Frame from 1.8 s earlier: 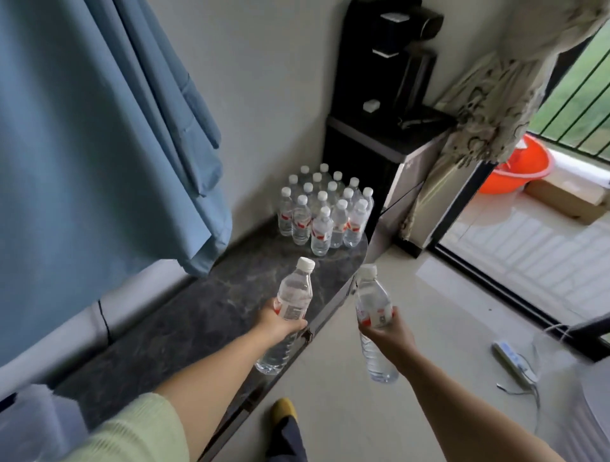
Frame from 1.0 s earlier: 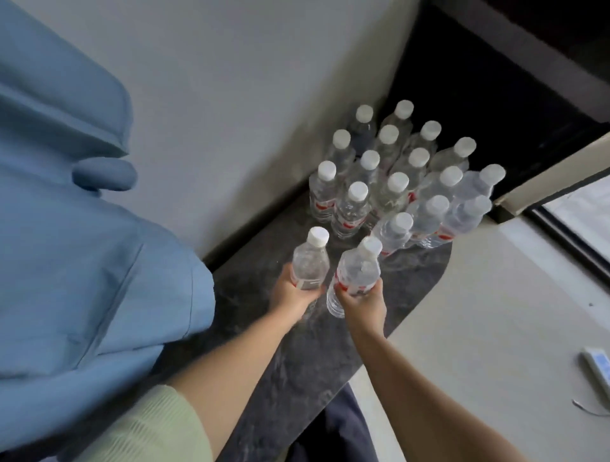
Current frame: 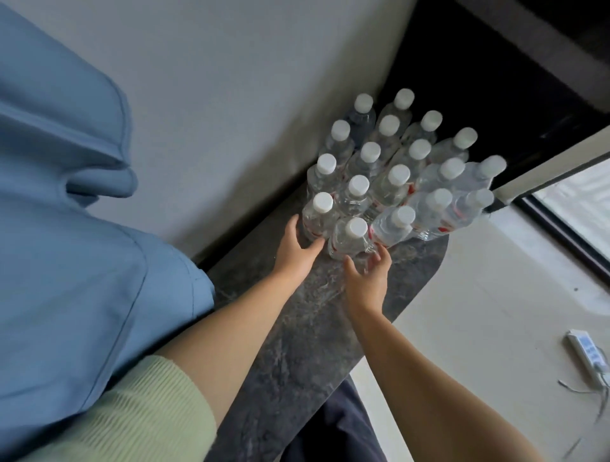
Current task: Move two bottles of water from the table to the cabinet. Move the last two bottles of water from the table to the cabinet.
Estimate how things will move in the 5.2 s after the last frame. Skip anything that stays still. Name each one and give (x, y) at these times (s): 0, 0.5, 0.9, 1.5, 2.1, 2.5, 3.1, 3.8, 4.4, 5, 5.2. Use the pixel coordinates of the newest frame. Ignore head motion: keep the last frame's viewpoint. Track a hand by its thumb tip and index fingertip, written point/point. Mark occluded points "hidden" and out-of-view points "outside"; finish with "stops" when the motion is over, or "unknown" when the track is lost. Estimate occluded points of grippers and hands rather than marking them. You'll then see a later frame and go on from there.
left hand: (324, 237)/(296, 214) (338, 174)/(317, 152) (363, 170)/(324, 113) (436, 110)/(366, 57) outside unknown
right hand: (347, 254)/(378, 243) (425, 215)/(474, 182) (516, 172)/(548, 119) outside (463, 306)/(414, 221) outside unknown

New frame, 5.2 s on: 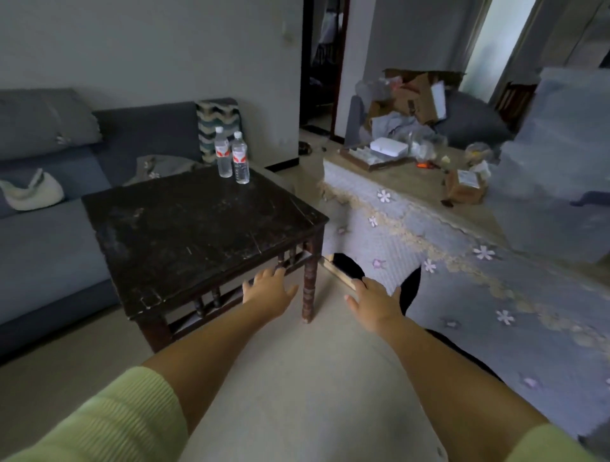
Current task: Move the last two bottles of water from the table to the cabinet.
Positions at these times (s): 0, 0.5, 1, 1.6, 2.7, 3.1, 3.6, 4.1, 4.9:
clear water bottle with red label: (223, 153) (223, 153) (223, 153) (223, 153) (219, 162) (227, 179) (272, 187) (392, 215) (590, 376)
clear water bottle with red label: (240, 159) (240, 159) (240, 159) (240, 159) (246, 160) (261, 172) (320, 193) (445, 251) outside
left hand: (296, 283)/(282, 270) (286, 234)/(272, 226) (247, 192)/(237, 188) (232, 172)/(222, 171) (227, 165)/(215, 165) (235, 181)/(226, 182) (282, 192)/(276, 191) (398, 224)/(400, 218) (586, 388)/(594, 391)
right hand: (347, 293)/(353, 280) (328, 243)/(330, 235) (281, 196)/(285, 192) (258, 176)/(263, 171) (239, 172)/(245, 164) (253, 180)/(262, 178) (312, 199)/(323, 199) (430, 248)/(453, 260) outside

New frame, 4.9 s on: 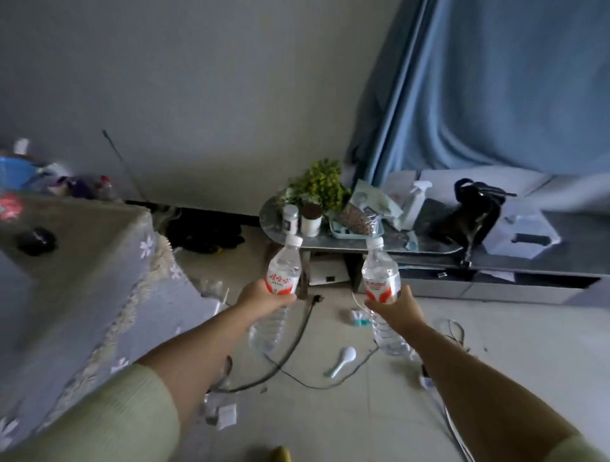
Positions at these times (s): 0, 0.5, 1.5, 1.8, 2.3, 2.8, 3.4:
clear water bottle with red label: (277, 293) (384, 285) outside outside outside outside outside
clear water bottle with red label: (384, 295) (499, 338) outside outside outside outside outside
left hand: (296, 298)/(283, 291) (401, 299)/(387, 285) outside outside outside outside outside
right hand: (363, 301)/(389, 294) (470, 332)/(495, 336) outside outside outside outside outside

